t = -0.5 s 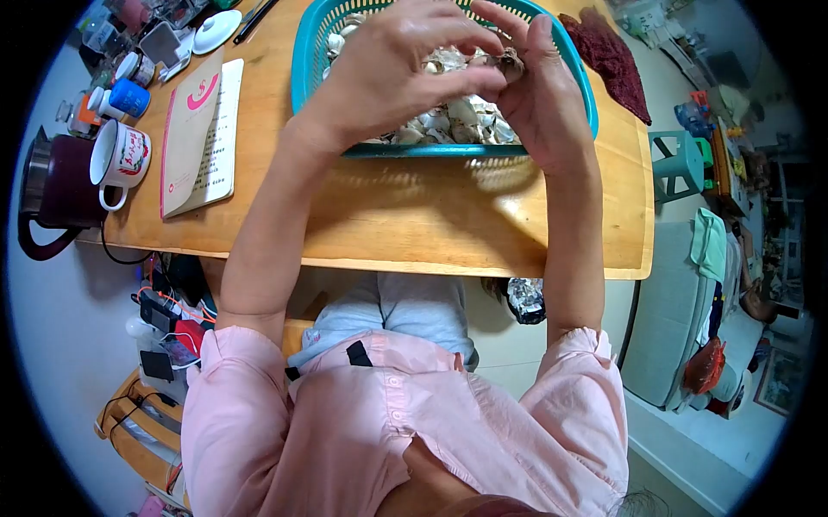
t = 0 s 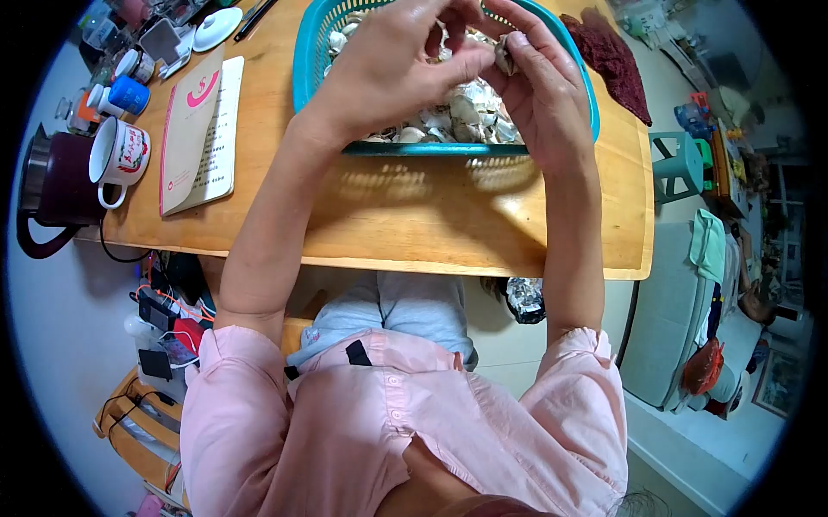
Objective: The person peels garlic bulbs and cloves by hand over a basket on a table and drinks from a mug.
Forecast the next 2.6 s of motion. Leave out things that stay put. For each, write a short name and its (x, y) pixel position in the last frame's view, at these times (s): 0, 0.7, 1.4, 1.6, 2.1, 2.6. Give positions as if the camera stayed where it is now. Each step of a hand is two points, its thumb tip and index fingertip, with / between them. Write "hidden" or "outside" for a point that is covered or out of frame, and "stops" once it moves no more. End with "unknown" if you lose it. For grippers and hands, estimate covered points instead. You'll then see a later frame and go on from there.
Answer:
garlic clove: (506, 57) (496, 37) (495, 52) (491, 58) stops
left hand: (494, 63)/(482, 46) (497, 63)/(476, 57) (482, 48)/(468, 72) (475, 53)/(473, 66) (485, 62)/(473, 73) (458, 44)/(465, 53)
right hand: (514, 35)/(487, 11) (502, 36)/(486, 46) (503, 36)/(489, 52) (504, 34)/(486, 47) (489, 40)/(464, 45) (501, 36)/(482, 37)

